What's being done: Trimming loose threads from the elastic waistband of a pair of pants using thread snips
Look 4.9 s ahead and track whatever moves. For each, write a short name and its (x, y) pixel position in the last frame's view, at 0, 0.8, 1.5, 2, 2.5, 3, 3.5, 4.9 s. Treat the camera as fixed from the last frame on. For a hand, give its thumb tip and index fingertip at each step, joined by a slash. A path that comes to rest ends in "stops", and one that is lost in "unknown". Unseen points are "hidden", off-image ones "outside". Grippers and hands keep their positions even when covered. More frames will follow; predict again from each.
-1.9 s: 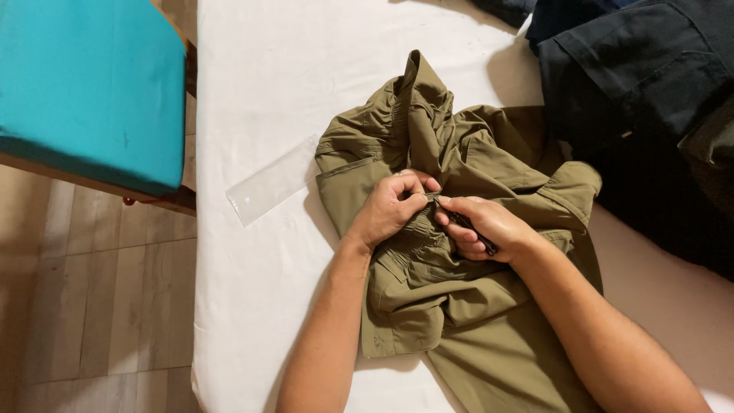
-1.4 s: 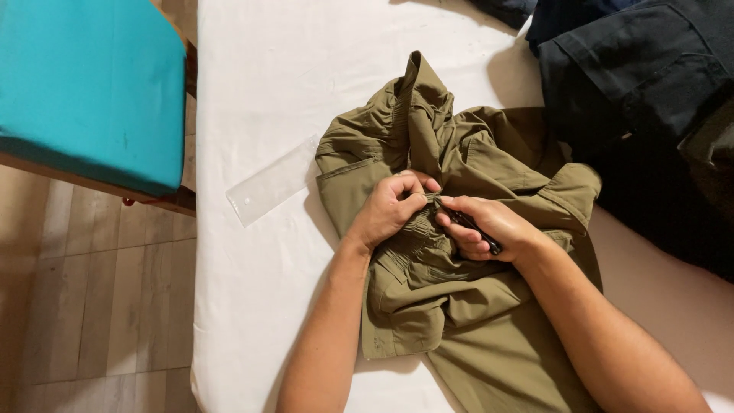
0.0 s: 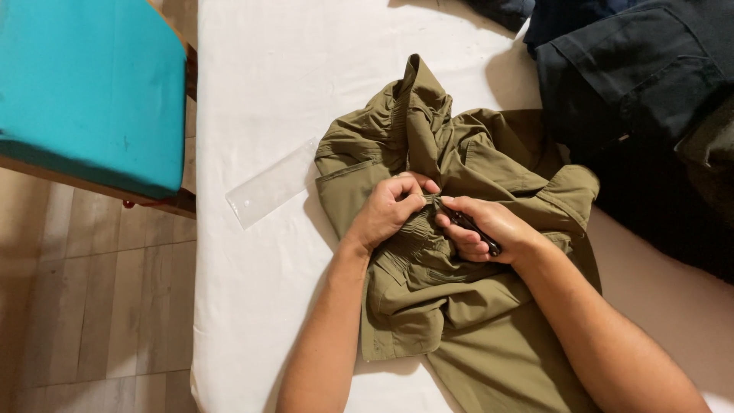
black thread snips: (468, 225) (463, 225) (466, 223) (466, 223) (463, 223) (464, 223) (486, 193) (462, 191)
right hand: (445, 199)/(442, 222) (441, 198)/(439, 218) (445, 196)/(442, 220) (445, 195)/(441, 218) (444, 197)/(441, 217) (444, 197)/(442, 215) (495, 157)/(456, 174) (437, 196)/(442, 200)

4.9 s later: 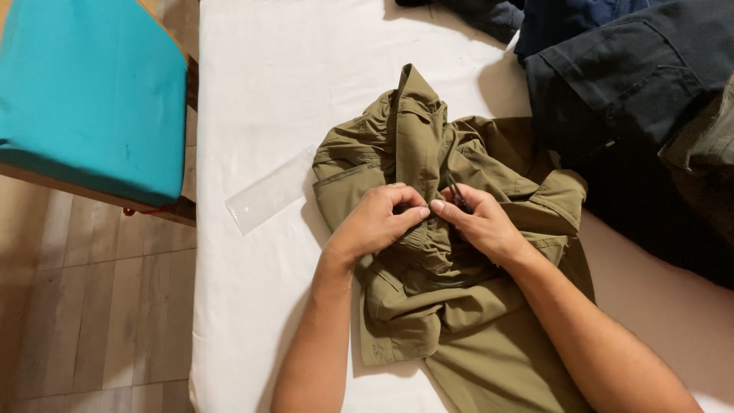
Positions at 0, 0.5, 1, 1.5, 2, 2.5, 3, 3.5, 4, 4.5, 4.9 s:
black thread snips: (458, 196) (469, 189) (465, 195) (473, 208) (466, 195) (475, 218) (473, 234) stops
left hand: (425, 213)/(426, 212) (430, 209)/(437, 208) (429, 212)/(432, 210) (423, 208)/(420, 209) (433, 205)/(431, 209) stops
right hand: (433, 202)/(439, 205) (440, 190)/(445, 195) (439, 199)/(442, 202) (455, 200)/(435, 192) (450, 197)/(437, 192) (474, 190)/(452, 216) (455, 207)/(447, 230) (452, 206)/(445, 225) stops

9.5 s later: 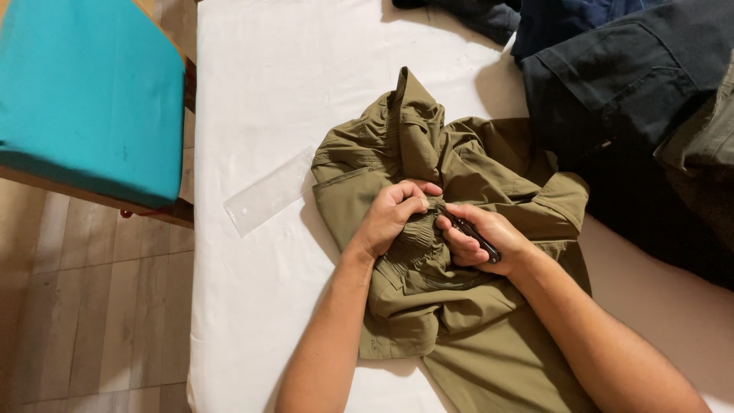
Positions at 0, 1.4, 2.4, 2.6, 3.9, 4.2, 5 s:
black thread snips: (468, 231) (472, 230) (469, 230) (469, 229) (471, 202) stops

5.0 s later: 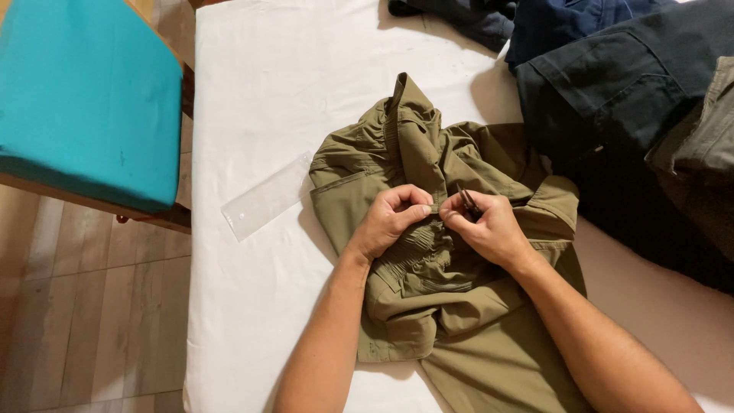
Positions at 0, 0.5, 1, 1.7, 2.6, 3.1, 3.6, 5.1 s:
black thread snips: (469, 203) (470, 209) (473, 201) (469, 211) (460, 218) (465, 220) (478, 211) (472, 207)
right hand: (443, 212)/(441, 210) (443, 215)/(443, 217) (446, 214)/(444, 210) (446, 209)/(447, 207) (441, 214)/(443, 209) (443, 217)/(444, 213) (450, 215)/(454, 211) (455, 207)/(460, 200)

